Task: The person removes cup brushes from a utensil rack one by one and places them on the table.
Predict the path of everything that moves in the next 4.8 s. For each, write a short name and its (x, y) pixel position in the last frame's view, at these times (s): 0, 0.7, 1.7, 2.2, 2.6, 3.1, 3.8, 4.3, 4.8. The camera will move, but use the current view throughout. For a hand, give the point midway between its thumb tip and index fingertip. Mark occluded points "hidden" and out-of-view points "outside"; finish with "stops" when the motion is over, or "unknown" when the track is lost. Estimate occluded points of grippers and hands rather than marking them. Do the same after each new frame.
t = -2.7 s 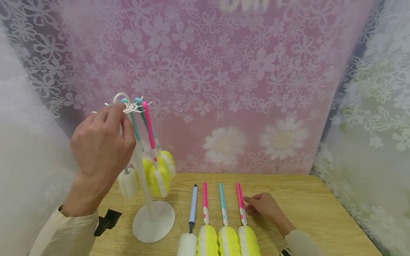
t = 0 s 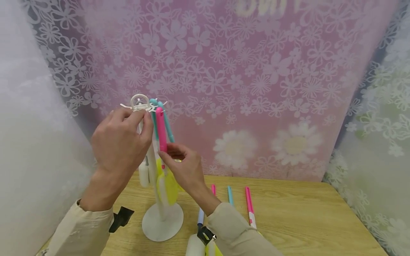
pink-handled yellow sponge brush: (164, 156) (186, 156) (290, 195) (282, 220) (277, 224) (275, 223) (277, 220) stops
right hand: (165, 150) (189, 149) (290, 179) (283, 207) (279, 213) (274, 214) (272, 199) (259, 186) (245, 179)

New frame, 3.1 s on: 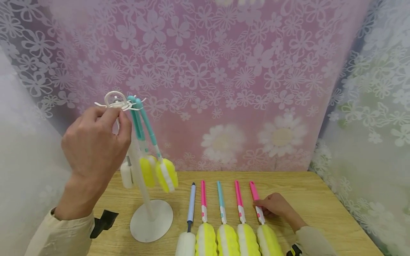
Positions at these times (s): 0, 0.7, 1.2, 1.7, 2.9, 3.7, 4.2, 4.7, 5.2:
teal-handled yellow sponge brush: (156, 146) (156, 146) (156, 146) (156, 146) (157, 152) (153, 156) (177, 149) (258, 144) (295, 180)
left hand: (125, 112) (123, 111) (121, 106) (122, 115) (134, 113) stops
right hand: (262, 206) (260, 191) (246, 180) (230, 175) (157, 144) (152, 147) (177, 138) (256, 132) (293, 163)

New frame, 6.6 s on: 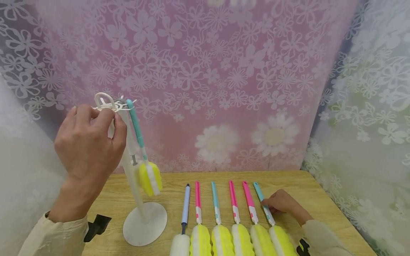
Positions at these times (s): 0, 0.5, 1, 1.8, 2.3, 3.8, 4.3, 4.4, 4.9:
teal-handled yellow sponge brush: (142, 147) (142, 147) (142, 147) (142, 147) (142, 147) (137, 153) (158, 147) (168, 145) (246, 139)
left hand: (116, 117) (115, 115) (112, 116) (106, 119) (113, 117) (116, 110) stops
right hand: (269, 206) (270, 203) (265, 192) (239, 185) (197, 173) (142, 145) (166, 139) (175, 138) (251, 132)

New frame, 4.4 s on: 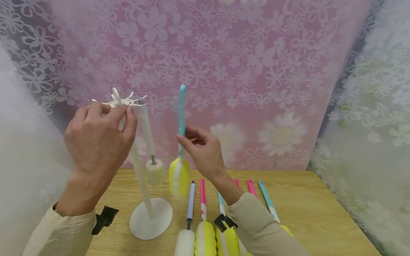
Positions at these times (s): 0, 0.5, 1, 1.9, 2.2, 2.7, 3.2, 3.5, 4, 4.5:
teal-handled yellow sponge brush: (181, 142) (256, 137) (316, 168) (306, 214) (304, 216) (298, 215) stops
right hand: (184, 135) (259, 131) (320, 156) (304, 198) (301, 201) (294, 205) (294, 204) (298, 198) (295, 185) (282, 177)

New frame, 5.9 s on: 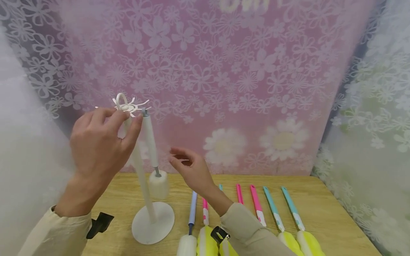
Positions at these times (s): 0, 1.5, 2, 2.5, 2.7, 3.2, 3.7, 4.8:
white-handled white sponge brush: (153, 154) (181, 142) (241, 133) (309, 144) (323, 157) (332, 196) (327, 217) (318, 225)
right hand: (175, 154) (184, 142) (245, 132) (311, 143) (327, 155) (334, 183) (326, 201) (315, 212)

